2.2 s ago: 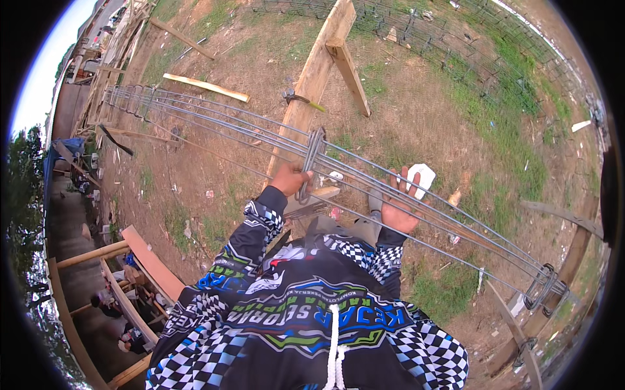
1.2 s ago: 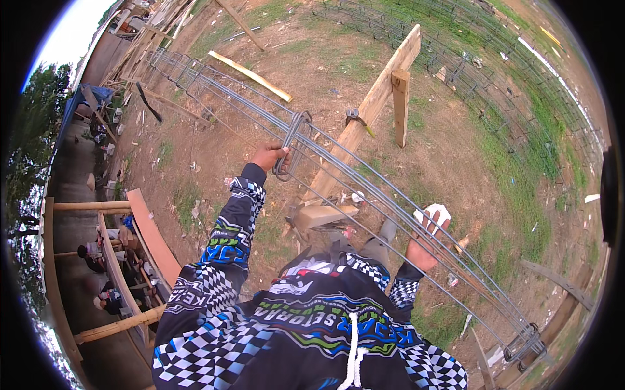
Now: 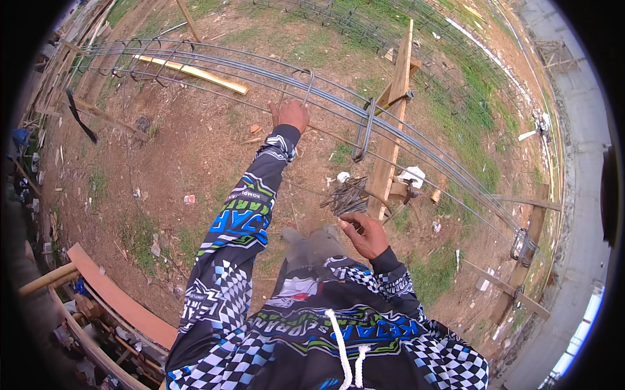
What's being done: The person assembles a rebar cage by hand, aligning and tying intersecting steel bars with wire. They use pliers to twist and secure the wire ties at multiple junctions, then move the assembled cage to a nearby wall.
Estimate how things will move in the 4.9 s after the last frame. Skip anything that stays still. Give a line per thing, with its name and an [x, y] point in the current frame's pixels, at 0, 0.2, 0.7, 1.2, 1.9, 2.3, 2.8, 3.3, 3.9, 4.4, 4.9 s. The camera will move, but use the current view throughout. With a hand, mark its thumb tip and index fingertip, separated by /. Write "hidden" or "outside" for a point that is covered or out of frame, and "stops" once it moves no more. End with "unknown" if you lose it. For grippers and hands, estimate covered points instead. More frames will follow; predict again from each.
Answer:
rectangular steel stirrup: [298, 90] [300, 95] [258, 83] [212, 67] stops
rectangular steel stirrup: [363, 130] [363, 130] [371, 120] [343, 113] [334, 117] [279, 93] [277, 89] [279, 92] [268, 85] stops
rectangular steel stirrup: [366, 131] [366, 131] [374, 118] [360, 122] [360, 122] [360, 122] [360, 122] [360, 122] [360, 122] [361, 125] [361, 128]
left hand: [304, 106]/[299, 109] [296, 106]/[291, 110] [251, 94]/[247, 96] [213, 86]/[196, 63] [209, 101]/[197, 67] [207, 101]/[206, 93] [204, 95]/[204, 88] [250, 115]/[235, 77] unknown
right hand: [343, 225]/[344, 218] [351, 160]/[358, 158] [370, 138]/[377, 136] [342, 133]/[350, 132] [333, 123]/[340, 130] [281, 100]/[285, 108] [279, 93]/[282, 100] [277, 95]/[282, 101] [263, 89]/[269, 94] [355, 132]/[364, 132] [360, 135]/[366, 134]

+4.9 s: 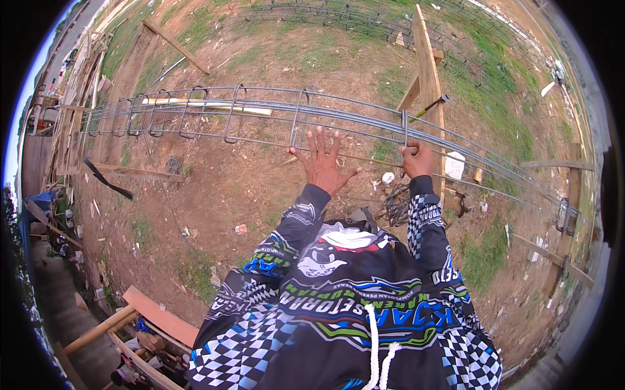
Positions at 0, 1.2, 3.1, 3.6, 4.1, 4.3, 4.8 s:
rectangular steel stirrup: [404, 142] [373, 132] hidden hidden hidden hidden hidden
rectangular steel stirrup: [562, 214] [562, 214] [562, 214] [561, 208] [539, 190] [522, 187] [497, 177]
rectangular steel stirrup: [563, 214] [563, 214] [563, 214] [563, 209] [545, 193] [531, 192] [509, 179]
rectangular steel stirrup: [564, 215] [564, 215] [564, 215] [564, 210] [546, 193] [533, 192] [511, 179]
left hand: [359, 170]/[337, 132] [362, 161]/[334, 127] [433, 176]/[419, 159] [473, 245]/[465, 238] [497, 240]/[492, 236] [503, 230]/[498, 225] [445, 205]/[436, 201]
right hand: [403, 149]/[409, 145] [374, 133]/[381, 131] [512, 252]/[510, 253] [557, 213]/[559, 213] [536, 196]/[539, 193] [518, 188]/[523, 179] [495, 182]/[498, 175]

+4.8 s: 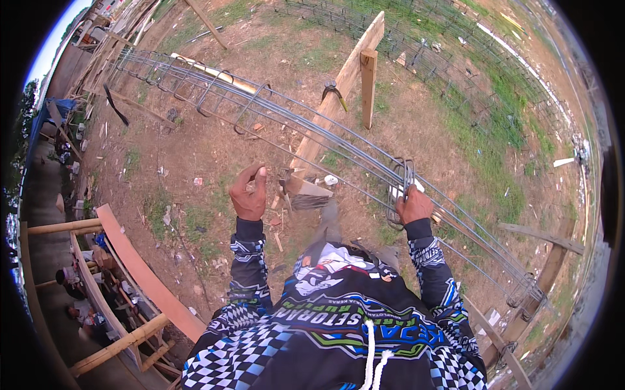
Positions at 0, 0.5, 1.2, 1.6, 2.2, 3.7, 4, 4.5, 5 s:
rectangular steel stirrup: [401, 191] [384, 178] [359, 152] [311, 123] [306, 126] [314, 124] [303, 122] [308, 129] [304, 134]
rectangular steel stirrup: [404, 192] [392, 180] [396, 178] [396, 178] [403, 187] [338, 150] [335, 148] [334, 149] [340, 150]
rectangular steel stirrup: [407, 193] [395, 181] [399, 178] [399, 178] [406, 188] [339, 150] [336, 147] [335, 147] [341, 150]
left hand: [265, 169]/[262, 165] [292, 157]/[275, 116] [293, 149]/[277, 120] [302, 130]/[305, 132] [304, 125]/[309, 129] [308, 124]/[313, 129] [299, 120]/[305, 126] [304, 128]/[302, 126] [297, 126]/[294, 124]
right hand: [402, 199]/[410, 193] [388, 192]/[397, 189] [356, 145]/[362, 151] [308, 129]/[308, 131] [404, 201]/[419, 198] [345, 145]/[340, 147] [342, 144]/[337, 150] [340, 145]/[336, 150] [341, 146]/[340, 156]

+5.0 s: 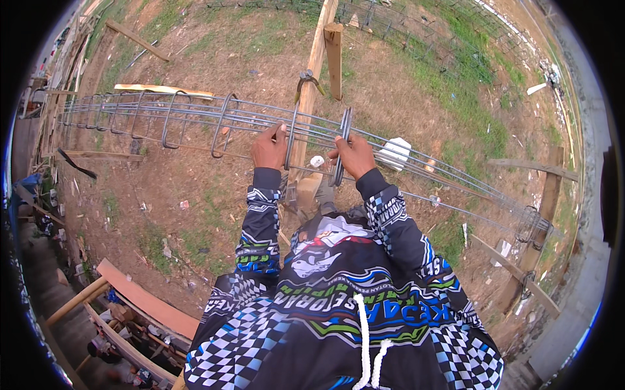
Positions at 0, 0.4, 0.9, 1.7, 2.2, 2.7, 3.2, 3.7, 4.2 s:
rectangular steel stirrup: [341, 146] [343, 151] [343, 151] [333, 146] [372, 159] [370, 149] stops
rectangular steel stirrup: [345, 147] [367, 157] [471, 194] [479, 204] [479, 204] [479, 204] [473, 200] [460, 189] [423, 164]
left hand: [282, 129]/[277, 127] [327, 162]/[316, 147] [360, 171]/[322, 130] [353, 178]/[318, 130] [355, 175]/[322, 129] [354, 175]/[346, 164] [373, 184]/[361, 163] unknown
right hand: [337, 140]/[338, 149] [367, 153]/[369, 162] [469, 190]/[473, 194] [323, 142]/[326, 148] [361, 149]/[362, 159] [369, 144]/[371, 152] [466, 197]/[465, 199] [445, 188]/[448, 191] [407, 172]/[410, 176]

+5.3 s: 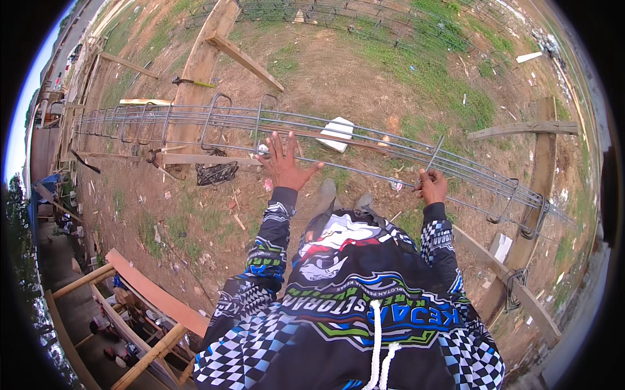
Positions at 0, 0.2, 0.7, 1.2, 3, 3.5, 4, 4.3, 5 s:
rectangular steel stirrup: [431, 164] [361, 139] [339, 132] stops
rectangular steel stirrup: [502, 200] [502, 200] [502, 200] [502, 201] [408, 157] stops
rectangular steel stirrup: [531, 214] [531, 214] [531, 214] [531, 214] [531, 214] [529, 208] [500, 196] [464, 183] [477, 188]
left hand: [322, 166]/[290, 132] [323, 166]/[290, 131] [326, 165]/[294, 130] [320, 163]/[294, 139] [397, 198]/[397, 177] [406, 206]/[407, 195] [419, 216]/[422, 206] [439, 220]/[440, 187] [437, 198]/[425, 162]
right hand: [420, 170]/[421, 175] [356, 153]/[358, 157] [329, 142]/[333, 146] [500, 204]/[505, 208] [506, 197]/[510, 195] [524, 212]/[527, 213] [494, 196]/[497, 198] [458, 185]/[461, 190] [463, 186]/[464, 191]

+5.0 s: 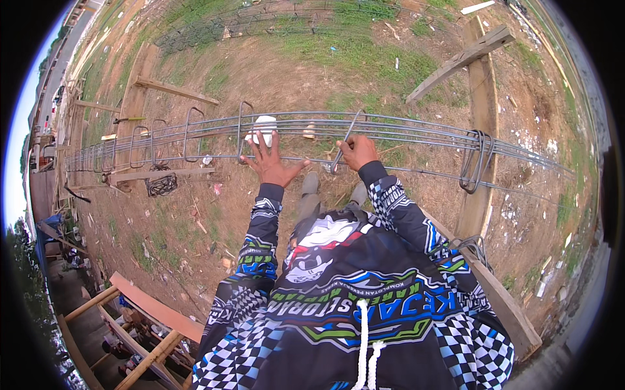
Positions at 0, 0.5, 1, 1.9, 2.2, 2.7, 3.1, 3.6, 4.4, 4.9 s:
rectangular steel stirrup: [347, 140] [318, 132] [315, 136] stops
rectangular steel stirrup: [473, 161] [473, 161] [473, 161] [458, 155] [419, 150] [419, 147] [410, 143] [396, 142] stops
rectangular steel stirrup: [476, 161] [476, 161] [476, 161] [476, 161] [476, 161] [476, 161] [476, 161] [476, 161] [449, 159] [471, 155]
left hand: [308, 164]/[275, 131] [306, 163]/[277, 131] [310, 162]/[280, 131] [340, 188]/[339, 176] [375, 186]/[357, 143] [383, 171]/[355, 137] [387, 170]/[354, 132] unknown
right hand: [337, 144]/[347, 151] [307, 137]/[317, 140] [469, 172]/[479, 172] [464, 162]/[461, 165] [416, 156]/[420, 160] [420, 155]/[426, 160] [406, 151]/[410, 159] [402, 152]/[406, 146] [447, 165]/[451, 168] [386, 176]/[429, 141]

